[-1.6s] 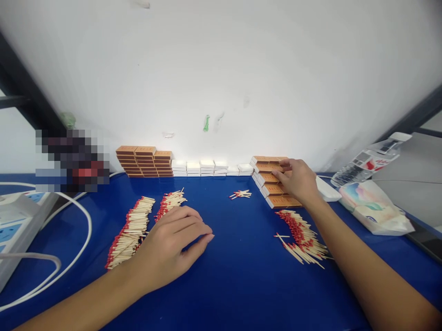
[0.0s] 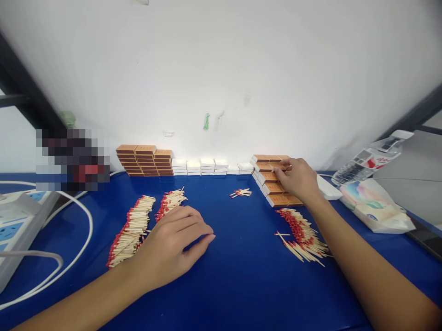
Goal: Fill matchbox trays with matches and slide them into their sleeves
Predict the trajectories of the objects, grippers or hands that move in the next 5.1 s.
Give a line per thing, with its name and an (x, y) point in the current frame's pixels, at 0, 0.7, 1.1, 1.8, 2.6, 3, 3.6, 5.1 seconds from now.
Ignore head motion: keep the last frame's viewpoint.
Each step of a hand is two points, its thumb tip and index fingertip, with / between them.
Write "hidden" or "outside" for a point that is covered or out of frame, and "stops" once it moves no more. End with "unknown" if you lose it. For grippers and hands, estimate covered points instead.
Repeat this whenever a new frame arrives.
left hand: (210, 234)/(214, 236) (210, 235)/(214, 237) (211, 235)/(214, 237) (211, 235)/(214, 238) (211, 236)/(214, 238) (211, 237)/(214, 240) (212, 237)/(215, 240) (270, 162)/(264, 166)
right hand: (275, 168)/(279, 165) (259, 167)/(273, 162) (259, 167)/(274, 161) (276, 170)/(281, 159) (272, 169)/(280, 159) (259, 167)/(282, 157) (259, 168)/(281, 157) (300, 155)/(288, 171)

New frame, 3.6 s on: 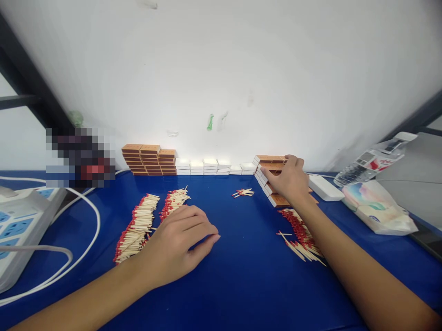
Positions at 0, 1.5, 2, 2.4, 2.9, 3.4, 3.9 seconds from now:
left hand: (216, 235)/(219, 237) (273, 163)/(267, 167) (288, 154)/(285, 158) (287, 156)/(283, 161) (280, 155)/(293, 168) (281, 158)/(295, 170) (283, 158)/(295, 169)
right hand: (262, 168)/(283, 158) (302, 156)/(290, 171) (301, 155)/(287, 169) unknown

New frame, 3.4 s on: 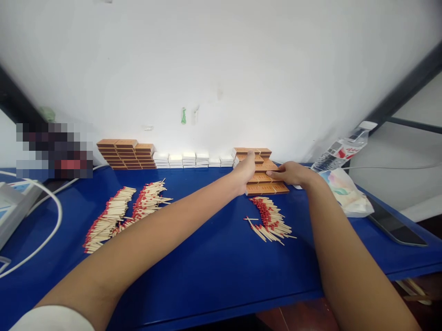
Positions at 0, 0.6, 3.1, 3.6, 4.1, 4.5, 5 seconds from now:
left hand: (250, 150)/(265, 161) (252, 150)/(265, 160) (255, 148)/(267, 158) (248, 151)/(264, 160) (244, 143)/(259, 150) (181, 164)/(179, 168) (164, 215)/(173, 215)
right hand: (263, 175)/(275, 181) (264, 165)/(274, 173) (265, 155)/(271, 166) (265, 195)/(268, 177) (262, 187)/(274, 170) (251, 156)/(247, 159) (227, 158)/(226, 163)

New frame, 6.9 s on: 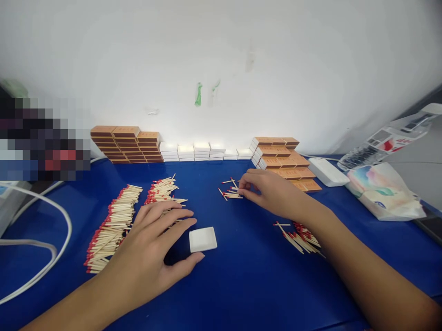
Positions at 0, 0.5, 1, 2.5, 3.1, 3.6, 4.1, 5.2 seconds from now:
white matchbox tray: (203, 239) (202, 238) (202, 232) (207, 236) (203, 229) (201, 224) (201, 225) (201, 229)
small bunch of red-tipped matches: (233, 195) (235, 192) (224, 198) (208, 244) (204, 236) (203, 231) (203, 232) hidden
red-tipped match: hidden (229, 181) (229, 181) (228, 183) (228, 185) (201, 221) (201, 227) hidden
left hand: (198, 246)/(197, 223) (194, 243)/(196, 229) (192, 240)/(192, 230) (197, 242)/(200, 231) (193, 236)/(195, 224) (191, 230)/(193, 220) (192, 232)/(193, 220) (192, 234)/(193, 222)
right hand: (241, 189)/(242, 193) (243, 188)/(245, 193) (229, 198)/(233, 203) (236, 183)/(236, 188) (232, 184)/(234, 187) (209, 214)/(212, 219) (222, 200)/(223, 204) (244, 186)/(245, 191)

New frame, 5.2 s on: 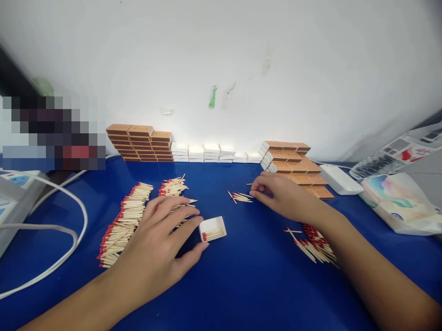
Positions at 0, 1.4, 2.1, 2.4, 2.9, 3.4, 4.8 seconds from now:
red-tipped match: (251, 185) (245, 194) (213, 227) (213, 231) hidden hidden hidden
pinch of red-tipped matches: (242, 199) (242, 199) (242, 199) (242, 199) (242, 199) (244, 200) (215, 233)
right hand: (254, 189)/(255, 194) (250, 191)/(252, 197) (223, 220)/(224, 226) (221, 221)/(220, 227) (251, 195)/(252, 198) (252, 197)/(255, 203) (226, 220)/(228, 221)

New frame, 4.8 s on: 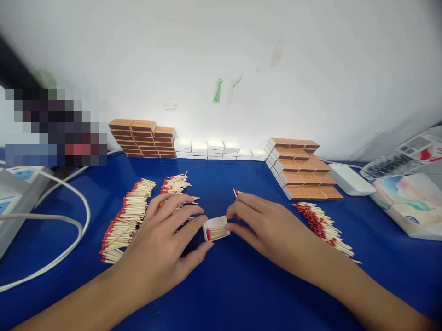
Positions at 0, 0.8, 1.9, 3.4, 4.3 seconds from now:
red-tipped match: (235, 193) (237, 194) (216, 225) hidden hidden
pair of red-tipped matches: hidden hidden hidden (241, 197) (217, 226)
right hand: (229, 219)/(232, 220) (241, 193)/(247, 201) (225, 219)/(225, 222) (247, 198)/(251, 200) (226, 221)/(226, 224)

